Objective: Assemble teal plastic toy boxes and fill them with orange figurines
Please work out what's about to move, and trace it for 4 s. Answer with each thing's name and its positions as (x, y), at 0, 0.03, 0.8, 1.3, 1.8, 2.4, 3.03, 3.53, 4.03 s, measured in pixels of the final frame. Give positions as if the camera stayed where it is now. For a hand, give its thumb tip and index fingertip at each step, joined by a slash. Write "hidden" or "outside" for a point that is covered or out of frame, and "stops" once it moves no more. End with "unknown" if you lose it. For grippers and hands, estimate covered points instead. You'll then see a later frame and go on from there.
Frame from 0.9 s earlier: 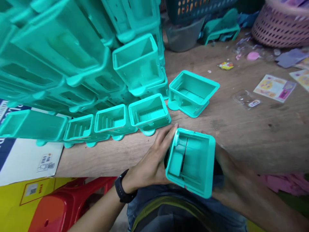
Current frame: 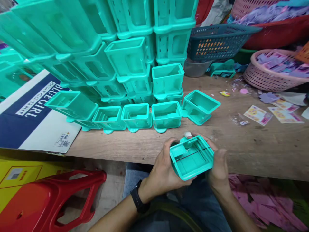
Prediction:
teal plastic toy box: (192, 157) (193, 158) (193, 155) (194, 169) (204, 160) (193, 167) (213, 185) (203, 175) (199, 162)
left hand: (192, 177)/(178, 139) (192, 176)/(178, 140) (192, 174)/(181, 145) (195, 184)/(191, 149) (205, 178)/(193, 146) (204, 178)/(190, 154) (205, 206)/(183, 151) (201, 193)/(193, 162) (198, 186)/(194, 158)
right hand: (225, 149)/(191, 135) (223, 148)/(190, 135) (220, 140)/(195, 138) (219, 162)/(198, 141) (235, 158)/(201, 134) (202, 162)/(178, 146) outside/(219, 157) (242, 154)/(206, 148) unknown

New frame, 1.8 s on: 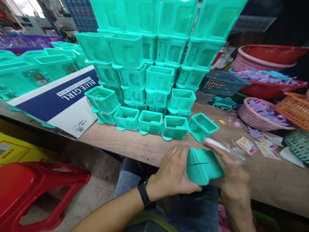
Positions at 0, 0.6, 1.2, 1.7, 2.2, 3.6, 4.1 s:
teal plastic toy box: (204, 166) (192, 171) (215, 188) (205, 181) (201, 173) (213, 138) (202, 129)
left hand: (201, 184)/(195, 155) (201, 183)/(192, 161) (199, 207)/(190, 155) (197, 196)/(195, 167) (194, 193)/(193, 167) (209, 153)/(209, 147) (195, 134)/(200, 135)
right hand: (227, 163)/(203, 146) (205, 163)/(185, 151) (271, 192)/(215, 165) (232, 165)/(205, 159) unknown

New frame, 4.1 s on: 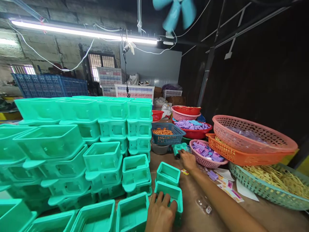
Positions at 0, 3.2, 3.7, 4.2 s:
teal plastic toy box: (168, 200) (169, 208) stops
teal toy box half with inner block: (180, 149) outside outside outside
left hand: (167, 208)/(172, 206) outside outside/(184, 226) outside/(178, 228)

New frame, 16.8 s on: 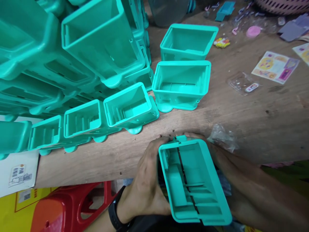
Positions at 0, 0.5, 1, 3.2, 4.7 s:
teal toy box half with inner block: (175, 183) (175, 183) (171, 185) (173, 177) (170, 171)
teal toy box half with ribbed wall: hidden hidden (201, 179) (198, 172) (199, 173)
left hand: (194, 203)/(167, 140) (201, 212)/(174, 143) (198, 221)/(168, 140) (193, 212)/(173, 139) (192, 200)/(172, 142)

